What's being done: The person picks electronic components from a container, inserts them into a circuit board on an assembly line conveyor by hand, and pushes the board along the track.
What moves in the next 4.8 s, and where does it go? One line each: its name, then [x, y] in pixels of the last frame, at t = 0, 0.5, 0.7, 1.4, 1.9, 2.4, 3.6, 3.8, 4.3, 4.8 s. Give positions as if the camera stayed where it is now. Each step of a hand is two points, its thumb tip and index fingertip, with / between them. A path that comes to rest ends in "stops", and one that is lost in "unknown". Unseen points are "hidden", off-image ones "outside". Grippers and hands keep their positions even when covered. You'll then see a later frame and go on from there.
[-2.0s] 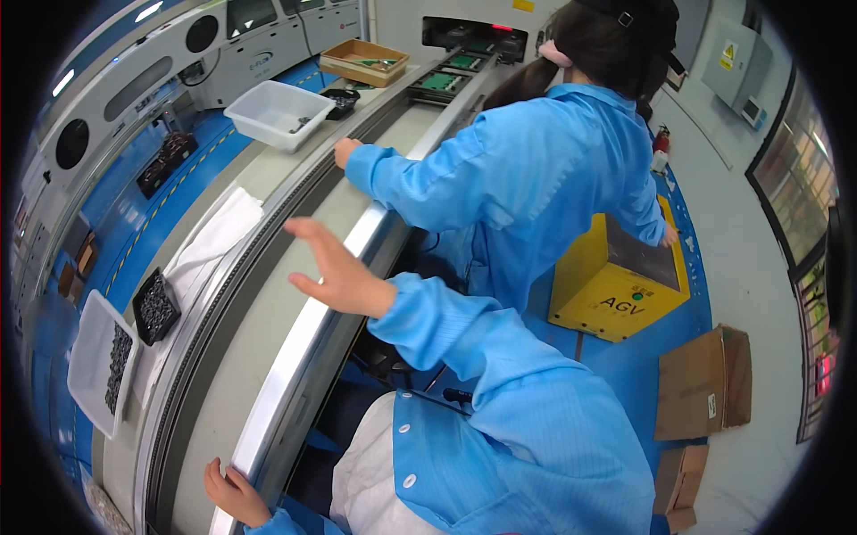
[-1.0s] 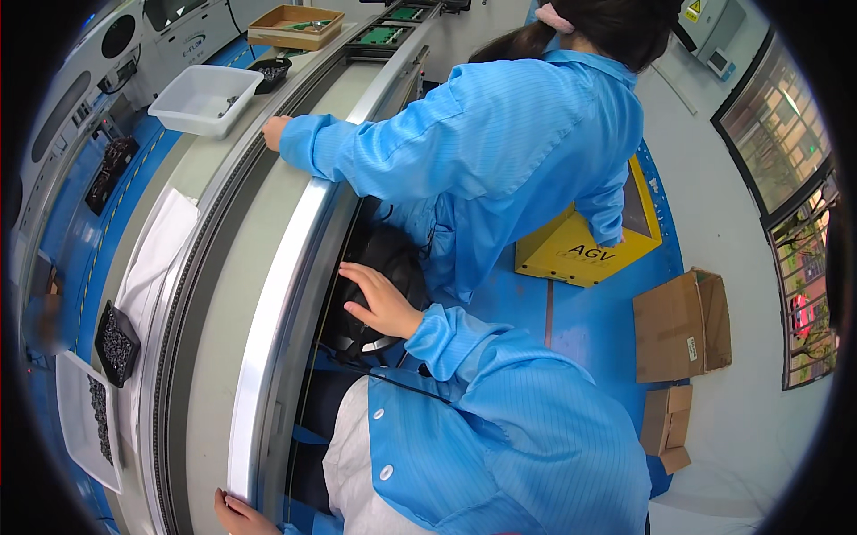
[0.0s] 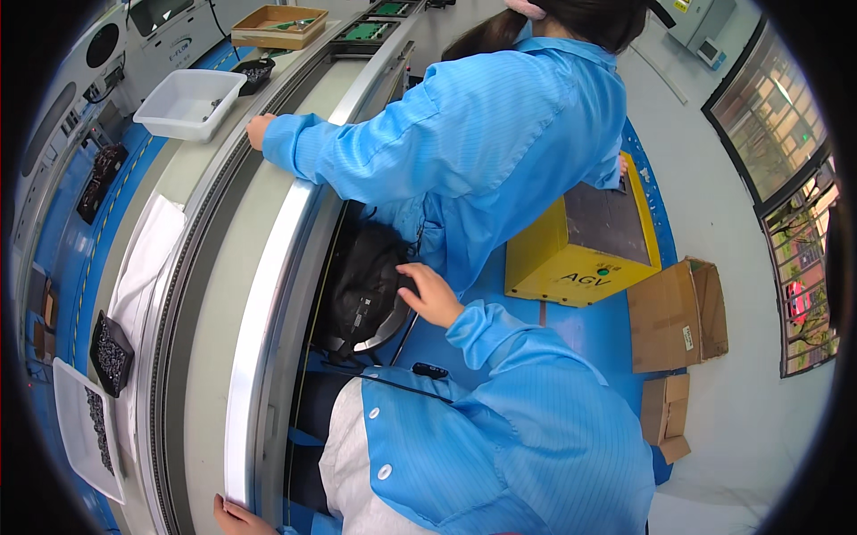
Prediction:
green circuit board in black carrier: hidden hidden hidden hidden outside [176, 462] [185, 433] [186, 431] [187, 426] [193, 423]
left hand: [223, 503]/[218, 497] [230, 509]/[221, 504] [238, 498]/[222, 491] outside outside [208, 393]/[205, 395] [127, 330]/[123, 329] [130, 330]/[126, 328] [126, 331]/[120, 333] [131, 328]/[126, 327]
right hand: [402, 295]/[397, 271] [362, 318]/[353, 309] [314, 335]/[301, 332] [168, 374]/[164, 376] [173, 373]/[170, 374] [178, 357]/[174, 358] [171, 359]/[158, 361] [170, 359]/[155, 360] [170, 357]/[152, 358] unknown

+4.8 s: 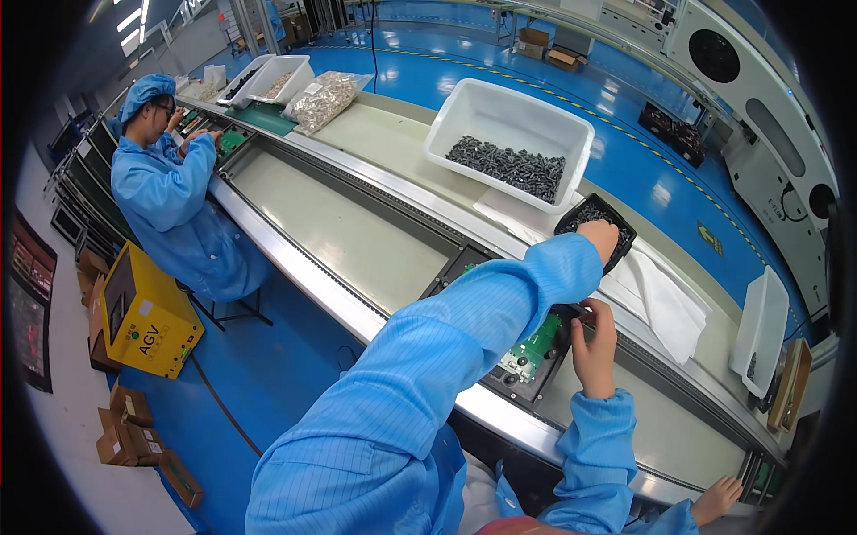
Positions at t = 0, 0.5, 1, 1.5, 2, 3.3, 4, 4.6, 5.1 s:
small black capacitor: hidden hidden hidden hidden hidden [544, 326] [540, 324] [557, 354] [550, 370]
left hand: [599, 245]/[601, 236] [604, 232]/[599, 229] [610, 225]/[605, 222] [530, 277]/[541, 288] [517, 271]/[537, 286] [534, 323]/[540, 329] [530, 323]/[533, 324] [527, 329]/[537, 335] [523, 315]/[537, 328]

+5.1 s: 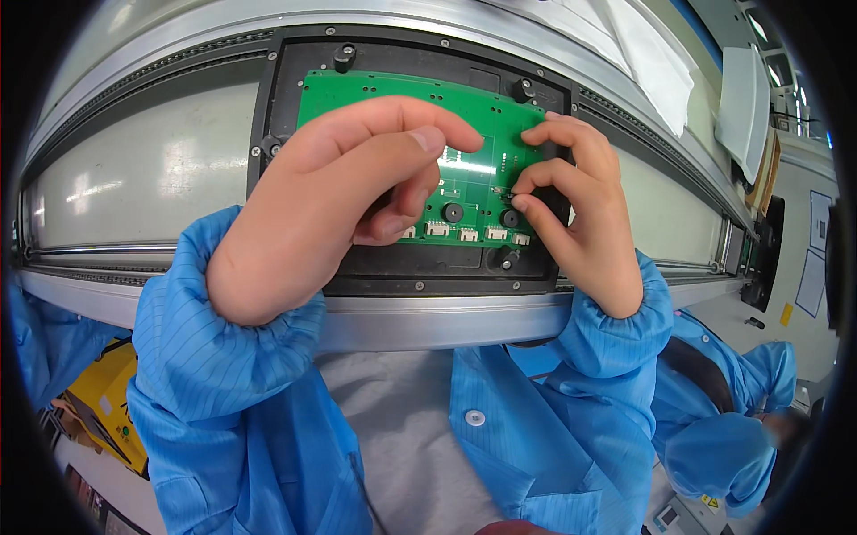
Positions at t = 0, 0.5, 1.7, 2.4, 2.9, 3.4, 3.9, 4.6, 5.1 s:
handful of small black capacitors: hidden hidden [356, 167] [401, 182] [387, 186] [396, 193] [402, 209] [412, 228] hidden
small black capacitor: hidden hidden hidden hidden hidden hidden hidden [438, 191] [480, 208]
left hand: [425, 135]/[469, 146] [422, 134]/[465, 146] [358, 79]/[443, 104] [364, 81]/[478, 118] [394, 101]/[464, 126] [382, 107]/[467, 129] [381, 102]/[490, 145] [381, 102]/[485, 155] [453, 193]/[473, 207]
right hand: [528, 208]/[532, 202] [533, 209]/[536, 205] [548, 212]/[549, 206] [461, 213]/[456, 186] [466, 219]/[458, 195] [459, 219]/[460, 200] [441, 229]/[435, 215] [475, 200]/[464, 182] [490, 226]/[490, 206]

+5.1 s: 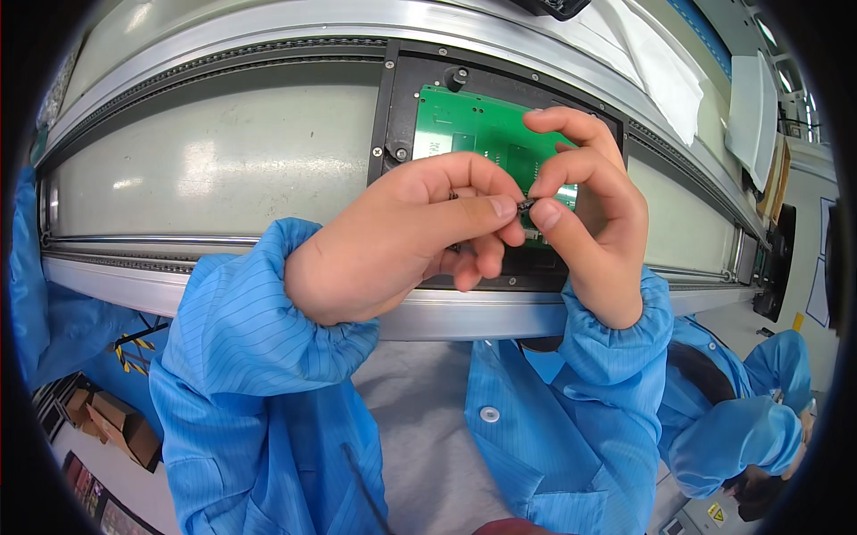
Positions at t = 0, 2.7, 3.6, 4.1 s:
handful of small black capacitors: hidden [436, 232] [439, 221] [459, 228]
small black capacitor: [525, 205] [564, 208] [567, 209] hidden
left hand: [506, 191]/[518, 204] [476, 168]/[515, 183] [463, 145]/[515, 177] [455, 124]/[529, 177]
right hand: [532, 221]/[534, 204] [582, 210]/[587, 212] [586, 214]/[592, 209] [506, 227]/[494, 204]

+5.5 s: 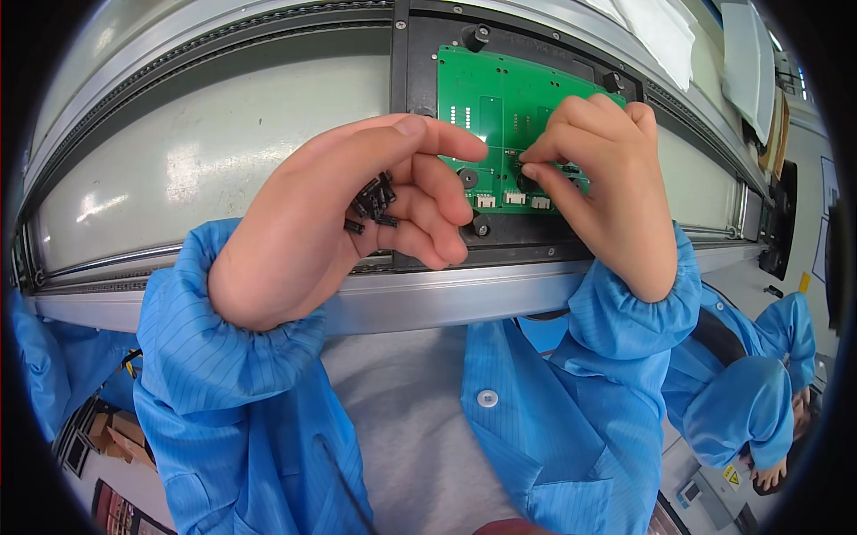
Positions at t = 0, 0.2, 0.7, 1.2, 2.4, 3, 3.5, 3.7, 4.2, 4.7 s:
handful of small black capacitors: [372, 202] [371, 201] [368, 201] [365, 194] [399, 203] [403, 214] [421, 180] [411, 183] [379, 224] [373, 221]
small black capacitor: hidden hidden hidden hidden hidden [453, 197] [487, 173] [494, 180] [539, 163] [524, 163]
left hand: [410, 111]/[473, 152] [403, 105]/[474, 147] [385, 93]/[472, 141] [370, 81]/[467, 131] [363, 92]/[477, 129] [398, 117]/[476, 142] [463, 179]/[486, 183] [462, 185]/[471, 197] [435, 152]/[464, 181] [418, 147]/[451, 179]
right hand: [549, 173]/[548, 167] [550, 167]/[552, 165] [554, 167]/[556, 163] [557, 166]/[556, 158] [441, 232]/[440, 211] [463, 215]/[453, 200] [502, 194]/[482, 173] [508, 198]/[492, 179] [555, 180]/[551, 173] [548, 170]/[545, 166]

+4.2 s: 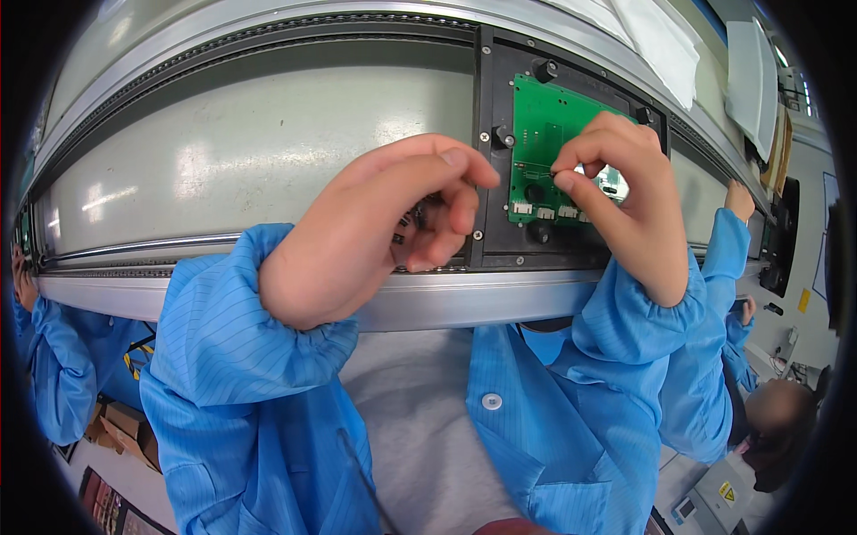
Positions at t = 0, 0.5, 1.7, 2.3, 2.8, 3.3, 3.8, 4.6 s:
green circuit board in black carrier: [585, 158] [585, 158] [585, 158] [585, 158] [599, 160] [602, 163] [629, 160] [685, 190]
handful of small black capacitors: [408, 221] [403, 217] [402, 214] [392, 166] [354, 111] [346, 108] [340, 106] hidden
left hand: [463, 157]/[487, 186] [449, 153]/[475, 184] [444, 152]/[474, 180] [412, 110]/[444, 131] [373, 57]/[396, 74] unknown
right hand: [567, 190]/[563, 183] [559, 181]/[557, 177] [566, 177]/[566, 172] [593, 179]/[594, 173] [582, 218]/[567, 199] [622, 200]/[627, 177] [568, 213]/[589, 189] [281, 117]/[275, 61]

